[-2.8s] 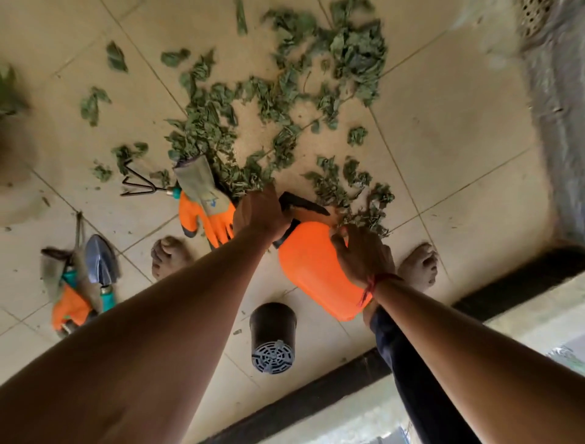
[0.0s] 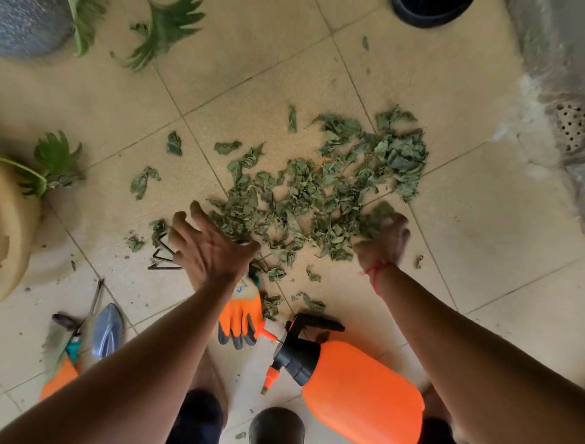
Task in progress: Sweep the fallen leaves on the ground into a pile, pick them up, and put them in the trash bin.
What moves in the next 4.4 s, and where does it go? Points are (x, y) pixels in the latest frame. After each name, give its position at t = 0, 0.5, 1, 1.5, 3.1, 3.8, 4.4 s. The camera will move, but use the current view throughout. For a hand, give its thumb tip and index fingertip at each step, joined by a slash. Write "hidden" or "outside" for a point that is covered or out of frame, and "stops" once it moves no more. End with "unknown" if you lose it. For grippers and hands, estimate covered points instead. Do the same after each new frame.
large bunch of dried leaves: (311, 197) (310, 191) (312, 197) (299, 192) (299, 192) (296, 185) (289, 172)
orange pump sprayer: (352, 389) (352, 389) (352, 389) (352, 389) (362, 372) (358, 379) (358, 379)
orange and grey gardening glove: (241, 307) (241, 307) (241, 307) (241, 307) (204, 304) (214, 302) (214, 302)
hand rake with teal handle: (169, 260) (169, 260) (169, 260) (169, 260) (250, 289) (253, 255) (253, 255)
left hand: (258, 240)/(195, 209) (271, 238)/(198, 194) (271, 218)/(247, 151) (186, 247)/(134, 225) (189, 254)/(202, 243) (241, 243)/(205, 197) (239, 204)/(213, 144)
right hand: (357, 245)/(389, 211) (389, 170)/(414, 115) (378, 173)/(391, 141) (382, 233)/(404, 200) (267, 292)/(310, 262) (311, 255)/(358, 216) (336, 212)/(351, 149)

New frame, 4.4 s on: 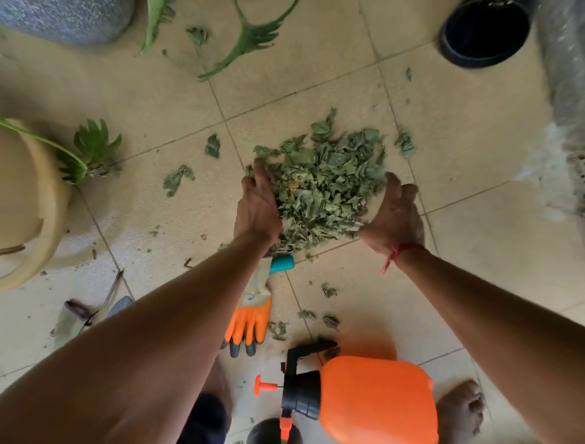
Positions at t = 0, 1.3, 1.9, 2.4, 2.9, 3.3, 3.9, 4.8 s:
large bunch of dried leaves: (322, 188) (302, 181) (297, 173) (298, 199) (298, 214) (271, 284) hidden hidden
left hand: (269, 213)/(254, 153) (208, 192)/(206, 129) (220, 222)/(220, 141) (274, 227)/(265, 168) (291, 224)/(280, 199) (233, 323)/(240, 252) unknown
right hand: (362, 232)/(385, 173) (328, 256)/(368, 203) (369, 196)/(364, 122) (325, 217)/(304, 156) (293, 244)/(297, 203) (259, 347)/(271, 278) unknown

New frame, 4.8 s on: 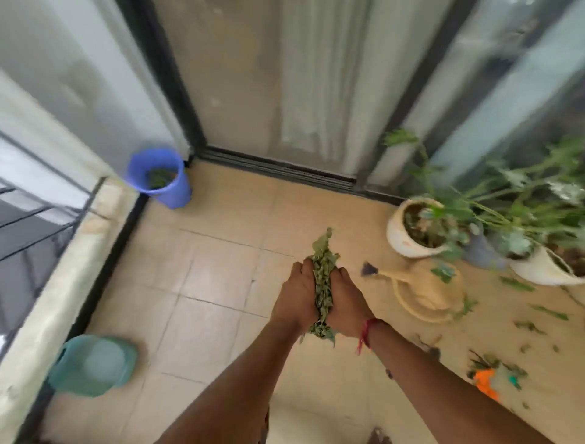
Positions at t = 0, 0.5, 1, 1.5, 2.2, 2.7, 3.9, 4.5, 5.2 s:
large bunch of dried leaves: (323, 286) (136, 206) (133, 166) (156, 165) (165, 174) (165, 174) hidden hidden hidden
left hand: (314, 294)/(315, 267) (132, 215)/(128, 200) (134, 171)/(134, 165) (152, 168)/(151, 159) (144, 176)/(147, 167) (162, 192)/(168, 184) outside/(473, 418) outside outside
right hand: (316, 306)/(319, 276) (151, 221)/(142, 205) (141, 172)/(136, 163) (150, 170)/(154, 161) (168, 173)/(170, 161) (187, 185)/(193, 175) outside outside outside

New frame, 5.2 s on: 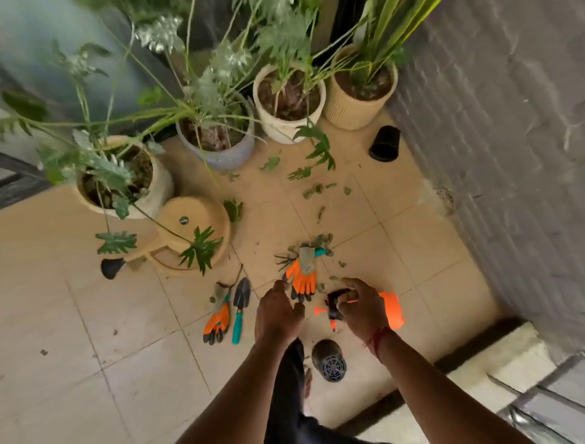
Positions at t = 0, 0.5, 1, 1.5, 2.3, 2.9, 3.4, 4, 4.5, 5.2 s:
small bunch of dried leaves: (320, 243) (320, 243) (320, 243) (320, 243) (320, 243) (318, 243) (309, 222) (302, 221) stops
orange and grey gardening glove: (303, 273) (303, 273) (309, 268) (307, 279) (298, 303) stops
hand rake with teal handle: (294, 257) (294, 257) (298, 256) (303, 266) (301, 285) stops
left hand: (298, 300)/(289, 284) (300, 283)/(293, 277) (309, 268)/(294, 258) (301, 272)/(293, 269) (305, 291)/(293, 279) (311, 270)/(288, 261) (310, 231)/(295, 225) (267, 235)/(252, 230) (268, 226)/(245, 217) (266, 232)/(247, 224)
right hand: (344, 303)/(338, 285) (326, 289)/(321, 283) (320, 288)/(317, 276) (333, 266)/(332, 262) (339, 276)/(348, 264) (330, 260)/(337, 249) (343, 211)/(347, 200) (321, 200)/(315, 181) (314, 200)/(311, 192) (286, 192)/(280, 187)

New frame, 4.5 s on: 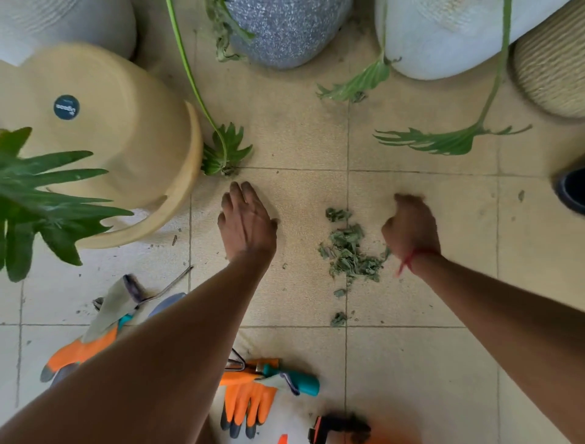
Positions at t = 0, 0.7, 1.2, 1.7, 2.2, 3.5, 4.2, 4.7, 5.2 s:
small bunch of dried leaves: (349, 252) (349, 252) (349, 252) (341, 252) (349, 249) (342, 272) (331, 264) (330, 425) hidden
left hand: (276, 220)/(240, 180) (268, 229)/(240, 195) (222, 265)/(207, 237) (254, 242)/(210, 217) (282, 298)/(269, 251) (307, 314)/(292, 263) (328, 264)/(324, 251) (318, 401)/(317, 390) unknown
right hand: (396, 217)/(396, 198) (347, 172)/(339, 156) (321, 243)/(310, 220) (341, 295)/(335, 257) (380, 252)/(410, 219) (349, 288)/(385, 255) (329, 282)/(328, 254) (328, 421)/(321, 398) unknown

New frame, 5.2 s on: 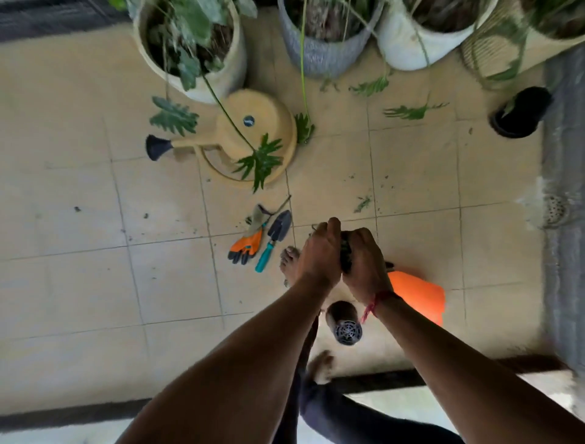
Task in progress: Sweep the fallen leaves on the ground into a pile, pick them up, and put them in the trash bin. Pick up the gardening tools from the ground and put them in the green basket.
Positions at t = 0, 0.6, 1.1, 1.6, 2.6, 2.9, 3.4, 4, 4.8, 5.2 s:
small bunch of dried leaves: (346, 252) (166, 280) outside outside outside outside outside outside hidden hidden
left hand: (336, 248)/(338, 237) (82, 304)/(66, 298) outside outside outside outside outside outside outside outside
right hand: (342, 258)/(338, 243) (113, 326)/(96, 299) outside outside outside outside outside outside outside outside

